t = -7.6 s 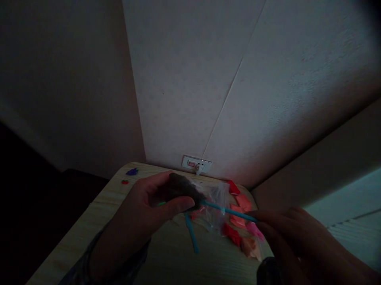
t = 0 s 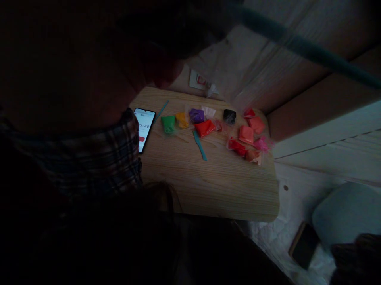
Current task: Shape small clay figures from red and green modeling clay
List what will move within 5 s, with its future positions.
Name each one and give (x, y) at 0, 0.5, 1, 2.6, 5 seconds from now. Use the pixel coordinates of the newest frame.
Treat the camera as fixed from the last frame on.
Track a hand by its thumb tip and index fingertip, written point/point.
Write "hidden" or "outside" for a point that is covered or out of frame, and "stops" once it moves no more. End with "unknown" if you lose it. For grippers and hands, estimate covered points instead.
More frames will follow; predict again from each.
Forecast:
brown clay in clear plastic bag: hidden outside hidden (213, 26) (187, 20)
thin blue sculpting tool: hidden hidden hidden (287, 64) (313, 71)

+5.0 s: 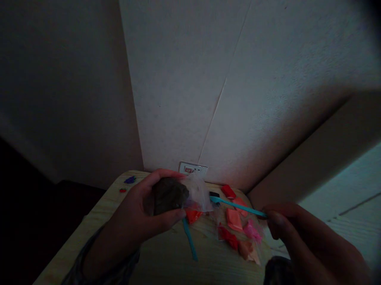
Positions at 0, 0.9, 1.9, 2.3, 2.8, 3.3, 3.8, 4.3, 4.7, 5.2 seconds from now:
brown clay in clear plastic bag: (173, 195) (179, 205) (164, 224) (179, 236) (183, 236) (182, 236) (183, 241) (209, 227) (208, 220) (208, 226)
thin blue sculpting tool: (241, 208) (217, 215) (212, 215) (212, 214) (217, 225) (217, 225) (217, 225) hidden hidden hidden
left hand: (187, 211)/(181, 181) (192, 217)/(188, 203) (173, 216)/(168, 207) (185, 231)/(187, 222) (191, 237)/(187, 225) (189, 238)/(185, 222) (190, 246)/(189, 230) (171, 221)/(173, 214) (156, 220)/(165, 206) (151, 221)/(166, 206)
right hand: (269, 216)/(260, 223) (231, 216)/(225, 222) (213, 224)/(212, 216) (208, 223)/(207, 216) (201, 237)/(195, 241) (193, 235)/(199, 245) (198, 234)/(199, 238) (217, 222)/(216, 222) (221, 219)/(224, 212) (217, 226)/(210, 220)

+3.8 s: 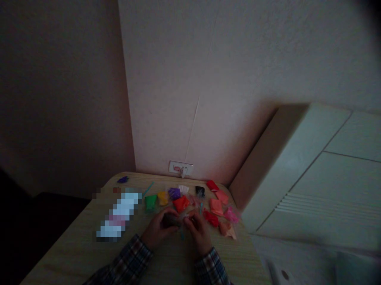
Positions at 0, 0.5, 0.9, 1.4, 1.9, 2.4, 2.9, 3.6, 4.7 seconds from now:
brown clay in clear plastic bag: (171, 220) (193, 211) (193, 206) (193, 209) stops
blue plastic clay knife: (180, 226) (180, 226) (180, 226) (180, 226) hidden hidden hidden (180, 222) (179, 214)
green clay in clear plastic bag: (151, 202) (151, 202) (151, 202) (155, 206) (159, 210) (161, 213) (160, 215) (155, 204) (154, 203)
left hand: (178, 229)/(177, 217) (162, 211)/(164, 205) (148, 213)/(157, 201) (143, 214)/(158, 201) (156, 217)/(160, 207) (159, 221)/(163, 213) (160, 223)/(164, 214) (156, 212)/(155, 201) (159, 212)/(159, 209)
right hand: (185, 217)/(186, 222) (202, 208)/(201, 210) (205, 206)/(208, 202) (201, 211)/(196, 208) (177, 217)/(169, 213) (175, 216)/(171, 212) (176, 219)/(174, 213) (184, 218)/(183, 218) (182, 214)/(180, 215)

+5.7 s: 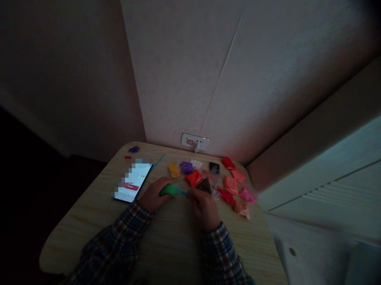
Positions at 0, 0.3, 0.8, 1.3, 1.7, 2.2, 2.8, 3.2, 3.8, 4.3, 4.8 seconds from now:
blue plastic clay knife: (186, 194) (182, 199) (178, 208) (179, 206) (185, 201) (191, 190) (190, 197) (198, 200) (174, 196) (173, 196) (180, 195)
green clay in clear plastic bag: (170, 190) (167, 191) (167, 198) (169, 195) (169, 194) (170, 195) (170, 203) (166, 198) (152, 175) (148, 174) (169, 190)
small piece of green clay: hidden hidden hidden hidden hidden hidden (182, 198) (193, 191) hidden hidden (185, 200)
left hand: (172, 194)/(175, 187) (171, 196)/(173, 190) (170, 208)/(171, 203) (171, 205)/(172, 198) (172, 203)/(174, 193) (174, 204)/(174, 196) (178, 208)/(177, 207) (175, 196)/(169, 201) (163, 174)/(158, 176) (157, 170)/(154, 174) (178, 200)/(173, 184)
right hand: (190, 195)/(185, 199) (182, 198)/(180, 207) (178, 206)/(180, 217) (181, 205)/(181, 213) (186, 200)/(186, 208) (190, 193)/(186, 193) (180, 200)/(182, 199) (194, 194)/(194, 193) (178, 197)/(173, 194) (170, 200)/(171, 198) (184, 200)/(186, 191)

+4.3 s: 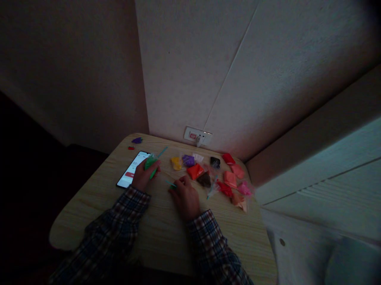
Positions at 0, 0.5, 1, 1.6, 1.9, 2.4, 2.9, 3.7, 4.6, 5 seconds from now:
blue plastic clay knife: (174, 187) (181, 186) (189, 184) (187, 187) (183, 188) (179, 195) (181, 190) (180, 196) (197, 183) (193, 188)
green clay in clear plastic bag: (151, 165) (171, 180) (175, 183) (175, 184) (174, 185) (171, 189) (171, 186) (173, 188) (157, 167) (165, 173)
small piece of green clay: hidden hidden hidden hidden hidden hidden hidden hidden (194, 177) (187, 186)
left hand: (160, 162)/(157, 165) (180, 190)/(175, 175) (178, 189)/(179, 179) (179, 191)/(178, 183) (177, 189)/(177, 185) (177, 194)/(174, 192) (178, 187)/(175, 187) (177, 188)/(175, 189) (164, 165)/(161, 167) (160, 178)/(169, 166)
right hand: (171, 190)/(172, 189) (184, 191)/(186, 183) (192, 185)/(187, 192) (190, 186)/(188, 192) (185, 188)/(185, 198) (181, 193)/(182, 208) (180, 188)/(183, 200) (183, 192)/(180, 204) (197, 183)/(198, 194) (193, 190)/(194, 198)

